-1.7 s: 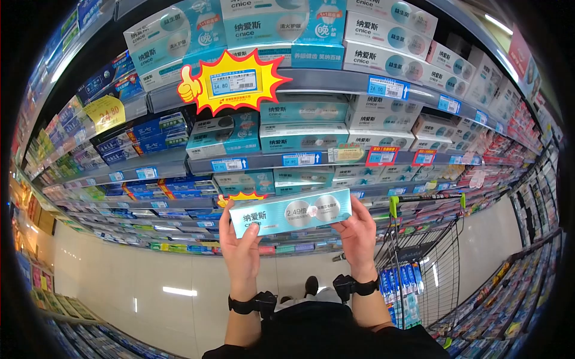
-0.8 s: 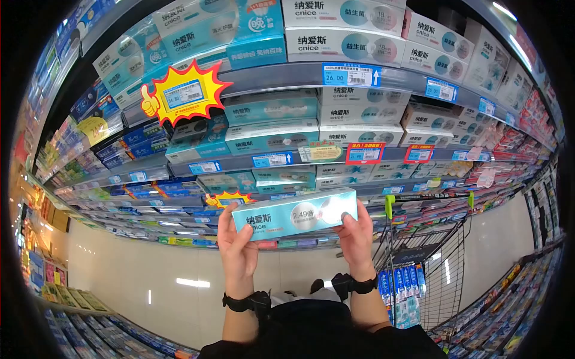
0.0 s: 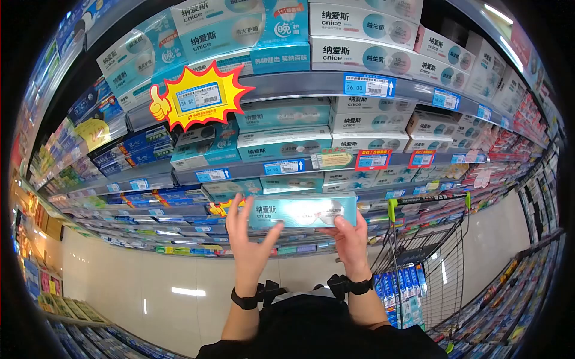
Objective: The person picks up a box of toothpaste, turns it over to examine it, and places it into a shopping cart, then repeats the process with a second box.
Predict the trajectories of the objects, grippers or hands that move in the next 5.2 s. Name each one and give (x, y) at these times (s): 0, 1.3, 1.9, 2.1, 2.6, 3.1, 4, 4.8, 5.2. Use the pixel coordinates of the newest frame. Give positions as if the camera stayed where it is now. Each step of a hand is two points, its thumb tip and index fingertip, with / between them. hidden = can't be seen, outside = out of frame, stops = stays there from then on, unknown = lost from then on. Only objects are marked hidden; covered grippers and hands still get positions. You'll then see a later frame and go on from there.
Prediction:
teal cnice toothpaste box: (303, 212) (286, 222) (291, 210) (286, 210) (279, 211) (279, 214) (292, 234) (292, 224) (294, 206)
left hand: (275, 224)/(250, 198) (286, 246)/(269, 205) (246, 219)/(235, 198) (242, 214)/(229, 196) (264, 224)/(229, 195) (277, 231)/(272, 201) (287, 241)/(281, 211) (287, 238)/(273, 206) (252, 223)/(242, 203)
right hand: (337, 219)/(334, 202) (304, 219)/(289, 221) (350, 210)/(342, 197) (345, 216)/(336, 197) (328, 216)/(323, 203) (325, 221)/(322, 208) (299, 223)/(285, 220) (311, 221)/(301, 220) (336, 208)/(337, 199)

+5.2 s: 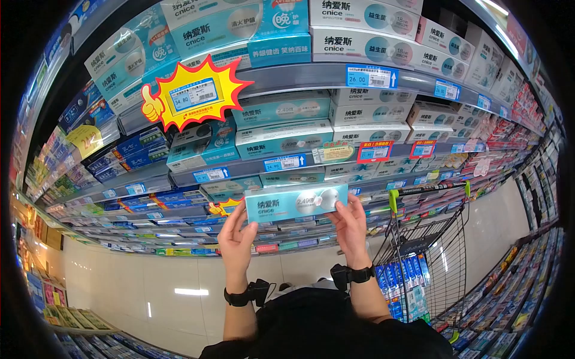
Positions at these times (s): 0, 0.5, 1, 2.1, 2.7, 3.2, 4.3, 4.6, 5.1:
teal cnice toothpaste box: (297, 203) (285, 208) (291, 204) (289, 212) (285, 208) (277, 210) (361, 247) (457, 274) (455, 303)
left hand: (256, 224)/(244, 202) (235, 215)/(236, 206) (246, 223)/(237, 207) (232, 229)/(227, 206) (226, 221)/(233, 211) (220, 226)/(227, 221) (308, 232)/(315, 229) (438, 263)/(437, 253) (458, 288)/(450, 286)
right hand: (341, 204)/(341, 194) (338, 210)/(337, 198) (337, 211)/(340, 190) (339, 220)/(341, 191) (336, 214)/(335, 203) (328, 217)/(328, 214) (396, 262)/(401, 255) (469, 287)/(471, 285) (457, 314)/(455, 317)

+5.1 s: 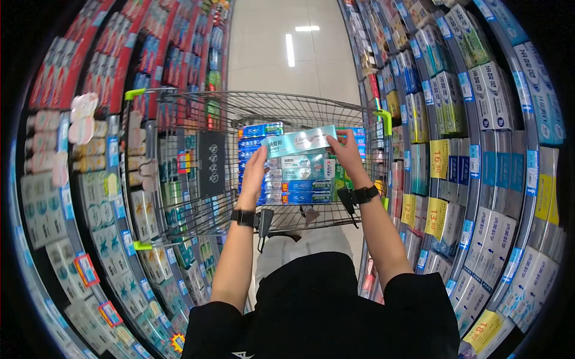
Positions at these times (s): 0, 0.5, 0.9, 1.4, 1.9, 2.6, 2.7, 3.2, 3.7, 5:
teal cnice toothpaste box: (301, 142) (316, 124) (312, 120) (307, 123) (306, 126) stops
left hand: (263, 148)/(264, 146) (292, 140)/(290, 141) (293, 135)/(285, 133) (292, 144)/(284, 137) (286, 152)/(282, 139) (288, 150)/(282, 139) (287, 151)/(282, 139) (279, 151)/(274, 142) (282, 154)/(279, 146) (277, 157)/(276, 142)
right hand: (328, 138)/(335, 133) (335, 131)/(340, 129) (332, 132)/(336, 132) (328, 138)/(331, 134) (328, 146)/(330, 138) (326, 146)/(330, 137) (326, 146)/(330, 138) (326, 148)/(330, 138) (323, 148)/(330, 137) (318, 146)/(331, 137)

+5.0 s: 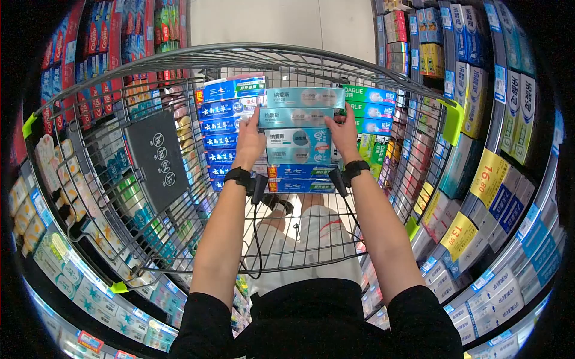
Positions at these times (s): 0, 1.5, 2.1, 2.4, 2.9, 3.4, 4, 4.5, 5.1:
teal cnice toothpaste box: (305, 98) outside hidden hidden hidden hidden hidden hidden hidden
teal toothpaste box with silver circles: (296, 118) outside hidden hidden hidden hidden hidden hidden hidden
left hand: (258, 135)/(256, 109) (204, 352)/(196, 345) outside outside outside outside outside outside outside
right hand: (324, 118)/(345, 102) (197, 347)/(192, 342) outside outside outside outside outside outside outside

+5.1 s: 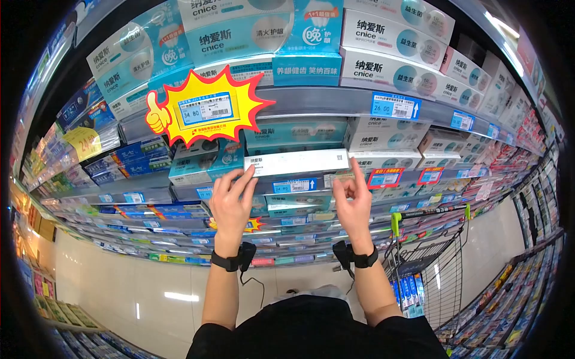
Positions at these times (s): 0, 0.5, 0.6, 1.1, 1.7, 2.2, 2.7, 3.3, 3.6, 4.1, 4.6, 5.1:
teal cnice toothpaste box: (296, 163) (296, 158) (295, 162) (311, 215) (330, 217) (339, 228) (345, 235) (337, 235) (324, 227) (344, 226) (334, 225) (327, 234)
left hand: (254, 181)/(253, 167) (260, 188)/(237, 167) (260, 194)/(228, 170) (283, 235)/(237, 209) (309, 235)/(280, 211) (325, 248)/(316, 218) (346, 252)/(331, 222) (348, 250)/(330, 219) (328, 244)/(294, 211) (315, 241)/(286, 210) (315, 240)/(288, 211) (318, 243)/(317, 213)
right hand: (336, 183)/(355, 158) (339, 186)/(350, 162) (347, 190)/(360, 165) (363, 221)/(366, 194) (371, 224)/(359, 208) (381, 226)/(361, 219) (344, 232)/(324, 232) (347, 229)/(331, 228) (360, 223)/(349, 222) (403, 221)/(381, 204) (379, 218)/(361, 212) (364, 237)/(354, 223)

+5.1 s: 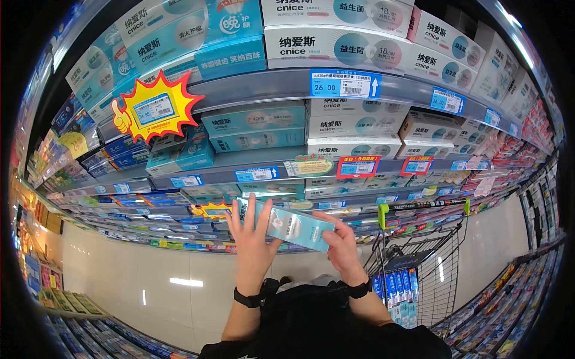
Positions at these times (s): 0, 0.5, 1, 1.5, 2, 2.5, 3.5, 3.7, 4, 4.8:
teal cnice toothpaste box: (287, 225) (294, 242) (291, 240) (287, 220) (300, 212) (293, 209) (294, 205) (293, 205) (297, 216) (292, 208)
left hand: (276, 234)/(269, 203) (298, 241)/(286, 217) (298, 241)/(284, 211) (280, 235)/(248, 203) (244, 226)/(239, 210) (241, 221)/(237, 209) (253, 223)/(238, 205) (250, 225)/(234, 203) (246, 233)/(235, 208) (244, 229)/(237, 210)
right hand: (323, 232)/(316, 215) (311, 224)/(301, 217) (309, 225)/(297, 224) (321, 218)/(314, 218) (352, 226)/(361, 207) (346, 216)/(349, 205) (341, 214)/(348, 195) (343, 218)/(348, 195) (344, 224)/(348, 200) (343, 220)/(345, 199)

